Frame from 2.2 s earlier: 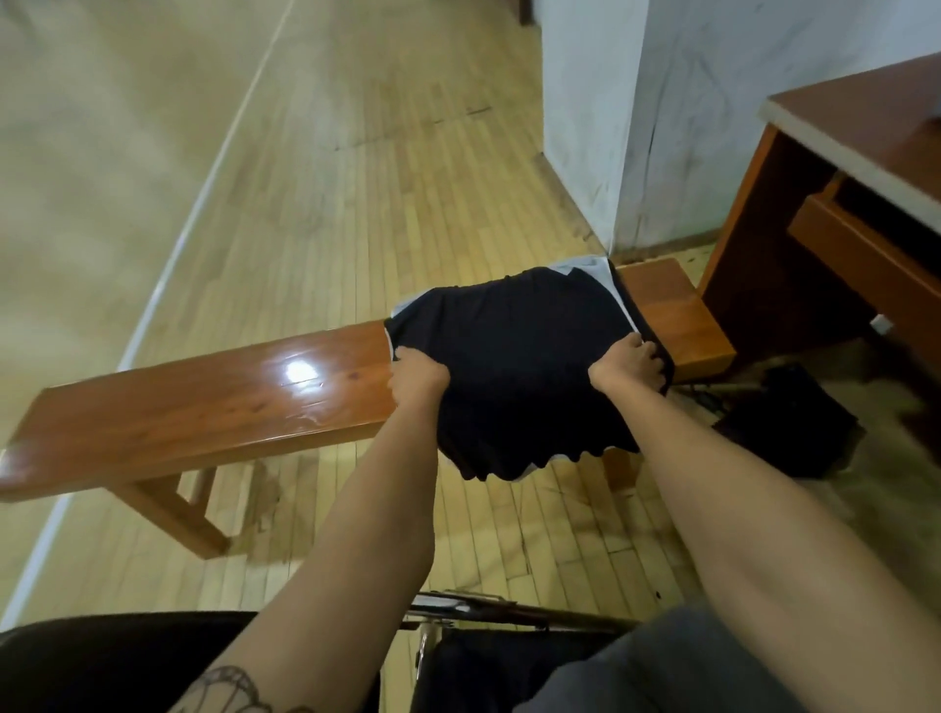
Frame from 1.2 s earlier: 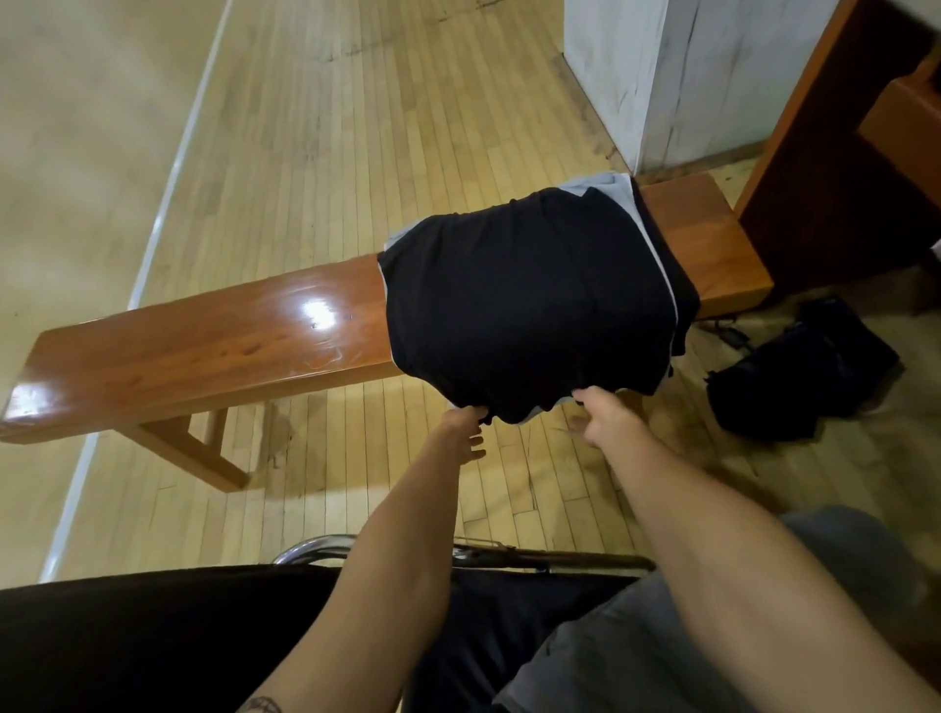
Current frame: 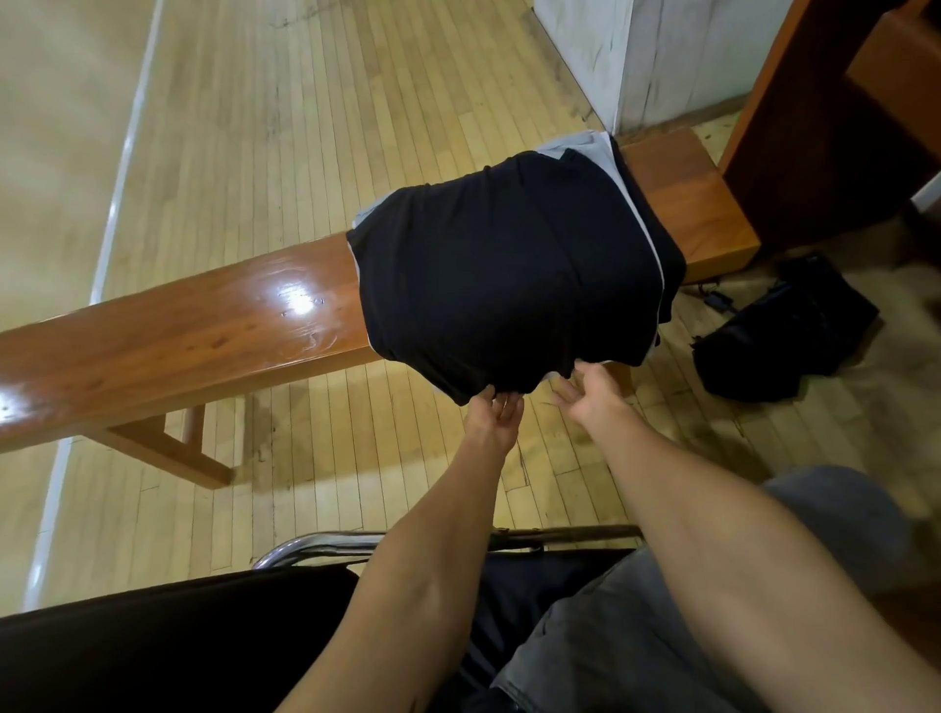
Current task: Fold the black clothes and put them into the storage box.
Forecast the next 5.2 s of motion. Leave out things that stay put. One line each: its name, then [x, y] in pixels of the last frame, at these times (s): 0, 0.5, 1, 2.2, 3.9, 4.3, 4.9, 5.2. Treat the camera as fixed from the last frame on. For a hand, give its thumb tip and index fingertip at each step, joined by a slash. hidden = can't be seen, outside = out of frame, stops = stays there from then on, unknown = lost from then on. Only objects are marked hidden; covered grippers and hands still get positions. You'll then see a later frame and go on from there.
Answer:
black sleeveless top: [507, 275] [507, 278] [505, 291] [494, 148] hidden hidden hidden hidden
left hand: [498, 390]/[505, 390] [490, 391]/[492, 384] [466, 374]/[474, 372] [365, 101]/[358, 106] unknown
right hand: [570, 365]/[568, 362] [572, 366]/[563, 383] [592, 324]/[575, 331] [679, 62]/[657, 63] unknown

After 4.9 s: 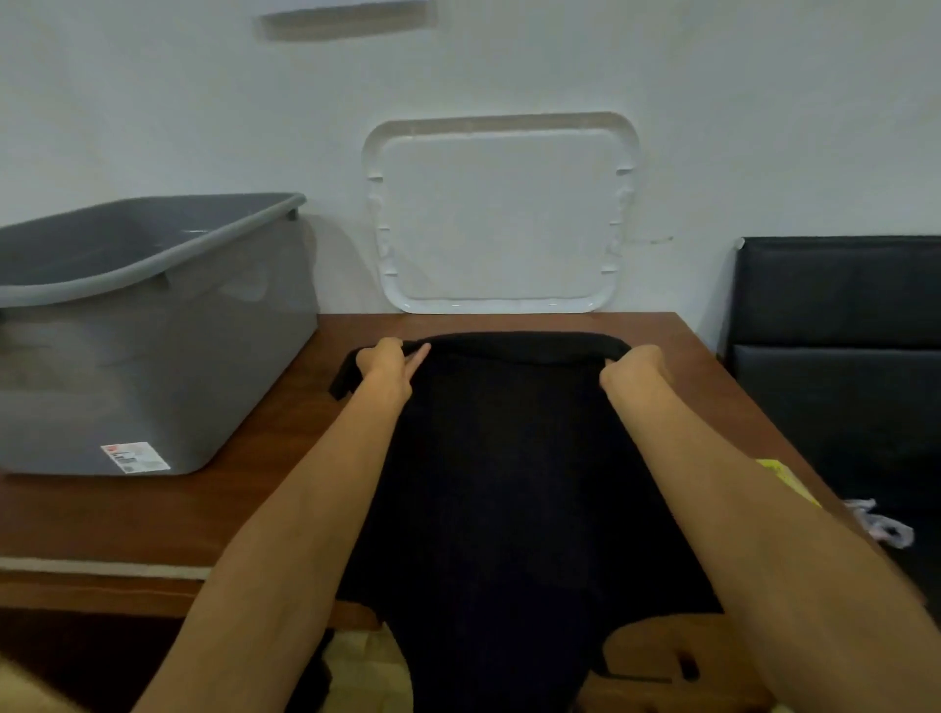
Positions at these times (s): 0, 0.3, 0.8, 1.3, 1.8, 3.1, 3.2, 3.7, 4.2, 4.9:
black sleeveless top: [507, 507] [509, 504] [507, 499] [506, 472] [506, 472] [506, 472] [506, 472] [506, 472] [498, 507] [493, 501]
left hand: [404, 345]/[392, 342] [423, 363]/[409, 353] [466, 382]/[462, 366] [464, 378]/[448, 364] [452, 357]/[433, 342] [455, 420]/[434, 398] [441, 426]/[422, 404] [422, 470]/[417, 470] [417, 578]/[398, 626] [402, 542]/[409, 523]
right hand: [630, 347]/[630, 353] [615, 356]/[626, 352] [526, 378]/[521, 367] [521, 379]/[531, 361] [520, 356]/[535, 341] [555, 414]/[575, 395] [572, 421]/[590, 398] [590, 457]/[602, 461] [582, 595]/[617, 610] [562, 508]/[561, 511]

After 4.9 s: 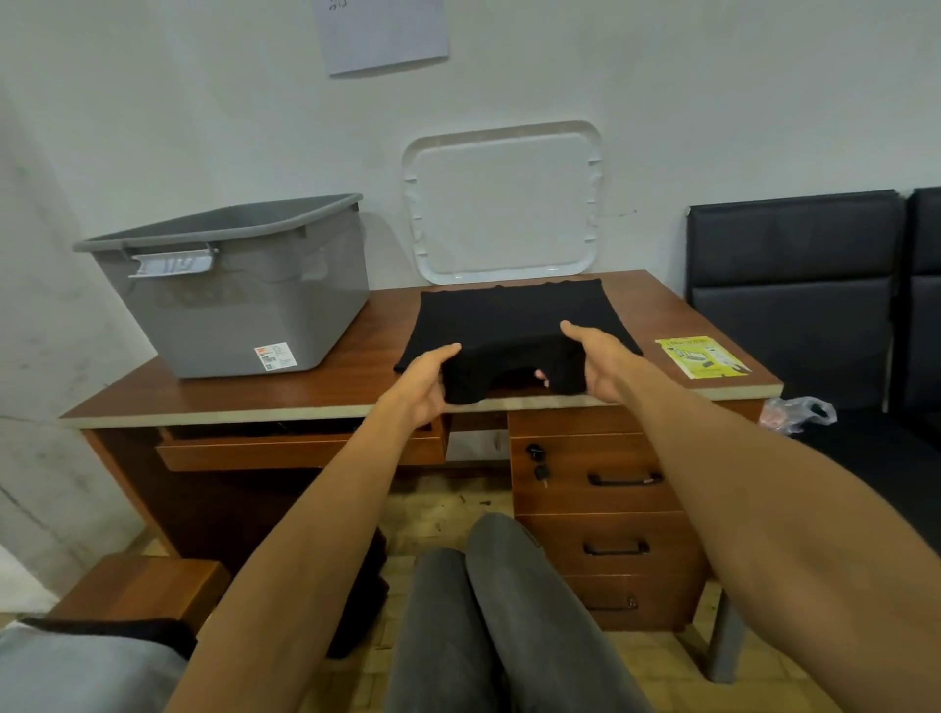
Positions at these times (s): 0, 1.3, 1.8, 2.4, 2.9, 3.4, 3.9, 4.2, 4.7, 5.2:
black sleeveless top: [515, 335] [514, 326] [516, 324] stops
left hand: [465, 351]/[466, 354] [464, 296]/[454, 298] [491, 334]/[481, 320] [440, 348]/[406, 354] [415, 347]/[399, 353] [403, 326]/[403, 326] [412, 300]/[414, 300] [418, 293]/[419, 292] [419, 283]/[411, 285] [430, 303]/[419, 292]
right hand: [555, 328]/[556, 342] [546, 300]/[556, 297] [526, 334]/[534, 325] [590, 340]/[634, 338] [627, 337]/[643, 341] [632, 304]/[636, 313] [621, 289]/[623, 291] [620, 280]/[622, 282] [600, 276]/[600, 279] [600, 292]/[608, 281]

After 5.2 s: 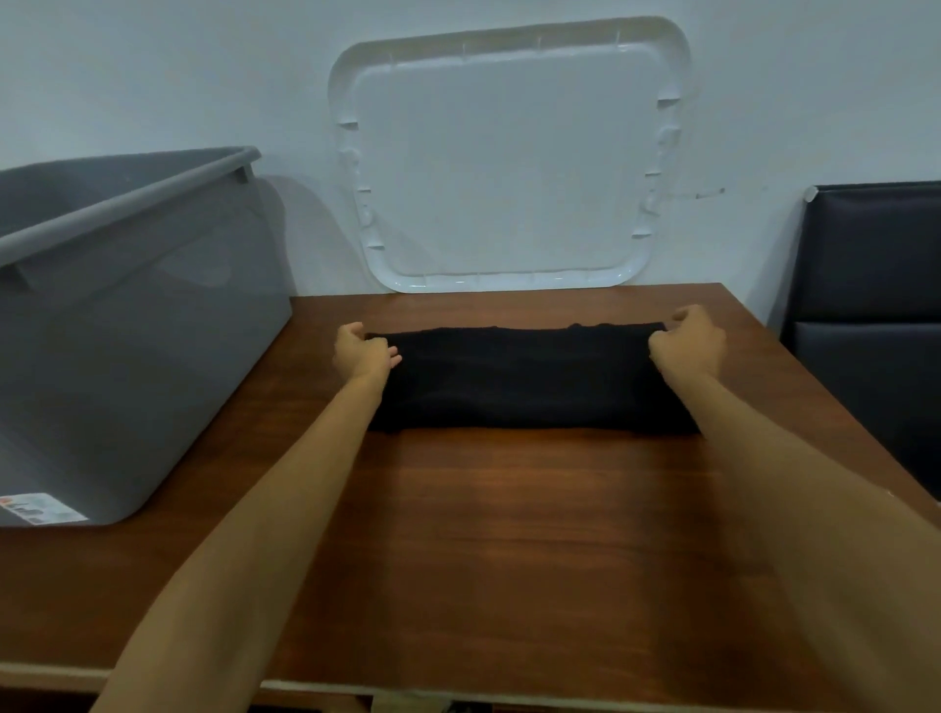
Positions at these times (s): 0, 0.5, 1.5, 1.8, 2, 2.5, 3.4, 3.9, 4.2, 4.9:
black sleeveless top: [522, 378] [520, 382] [527, 451] [528, 458] [533, 460] [581, 452] [603, 435] [607, 435] [610, 437] [553, 489]
left hand: [378, 348]/[361, 326] [494, 370]/[481, 345] [343, 452]/[322, 431] [346, 467]/[313, 462] [340, 453]/[304, 452] [396, 340]/[374, 317] [632, 354]/[648, 350] [598, 386]/[594, 364] [614, 396]/[601, 365] [542, 445]/[512, 446]
right hand: [664, 344]/[677, 321] [527, 368]/[556, 343] [363, 531]/[405, 492] [325, 600]/[361, 505] [360, 554]/[379, 545] [510, 470]/[496, 457] [724, 446]/[698, 454] [744, 428]/[731, 425] [734, 464]/[749, 468] [631, 485]/[664, 483]

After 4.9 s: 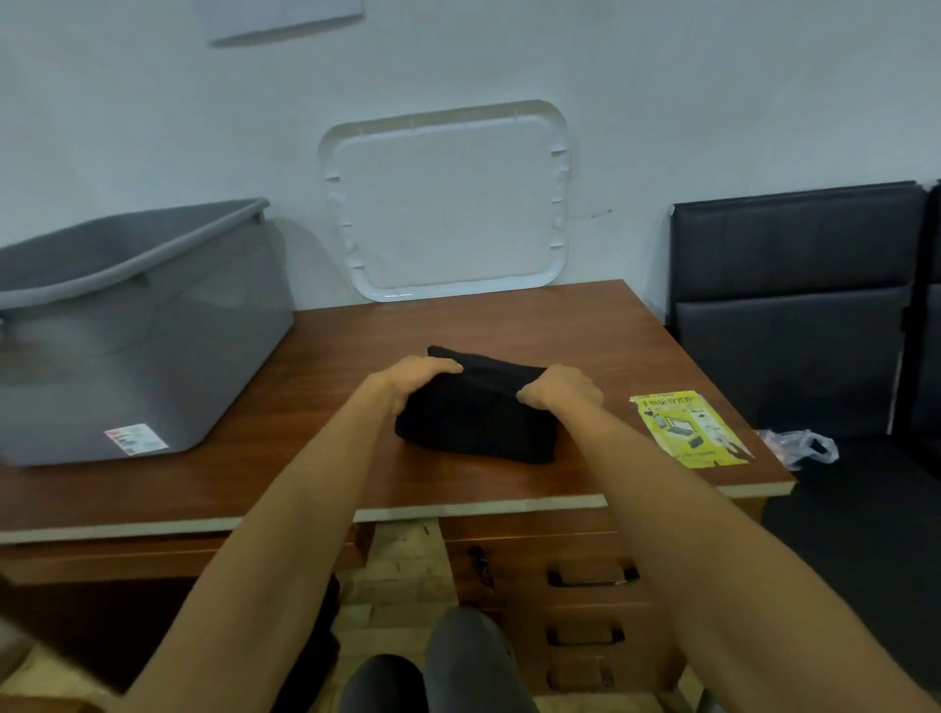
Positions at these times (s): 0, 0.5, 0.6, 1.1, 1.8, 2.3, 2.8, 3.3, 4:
black sleeveless top: [479, 407] [460, 395] [459, 379] [438, 298] [192, 97] [115, 249] [171, 303] [179, 320] [181, 340]
left hand: [466, 372]/[451, 383] [421, 369]/[414, 386] [421, 356]/[415, 373] [404, 276]/[396, 296] [145, 69]/[151, 97] [76, 240]/[78, 250] [135, 299]/[132, 293] [127, 323]/[125, 324] [182, 336]/[185, 325]
right hand: [525, 395]/[550, 396] [515, 352]/[519, 353] [501, 341]/[507, 343] [462, 272]/[464, 281] [247, 62]/[250, 70] [149, 218]/[159, 219] [193, 286]/[231, 288] [203, 323]/[217, 334] [185, 337]/[212, 314]

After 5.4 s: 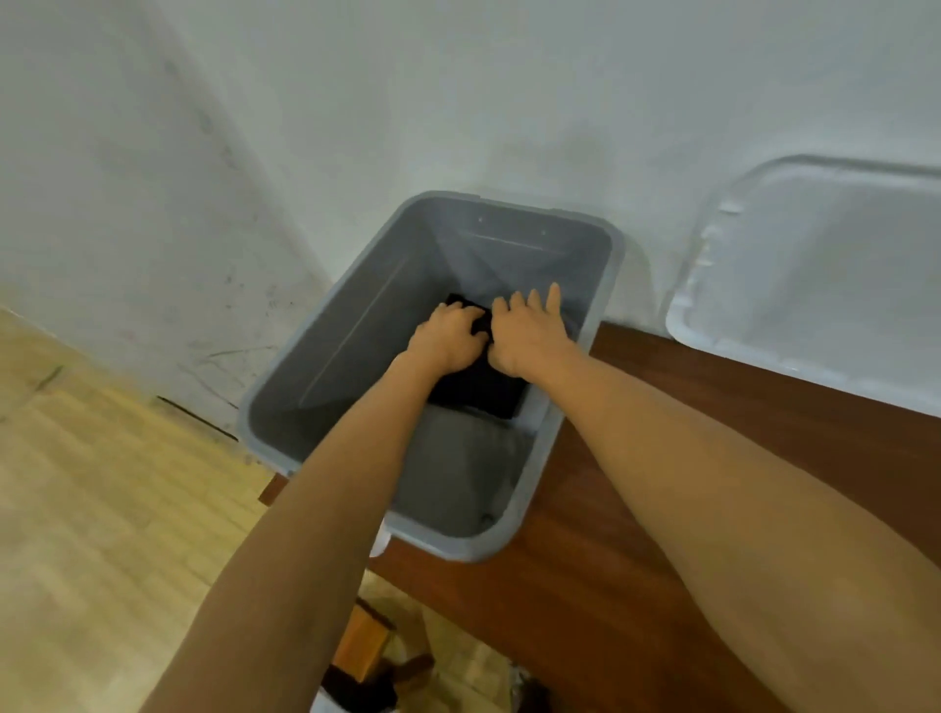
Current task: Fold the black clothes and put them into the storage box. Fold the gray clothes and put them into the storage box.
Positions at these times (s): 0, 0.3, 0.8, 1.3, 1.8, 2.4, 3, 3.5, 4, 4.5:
light gray garment: [326, 704] [326, 704] [326, 704] [326, 704] [326, 704] [326, 704] [326, 704] outside outside outside
left hand: [481, 336]/[480, 320] [568, 358]/[550, 346] [722, 443]/[706, 396] [642, 511]/[636, 477] [528, 631]/[524, 590] outside outside outside outside outside
right hand: [498, 343]/[505, 304] [588, 373]/[597, 322] [757, 438]/[770, 383] [654, 508]/[665, 469] [549, 639]/[564, 592] outside outside outside outside outside

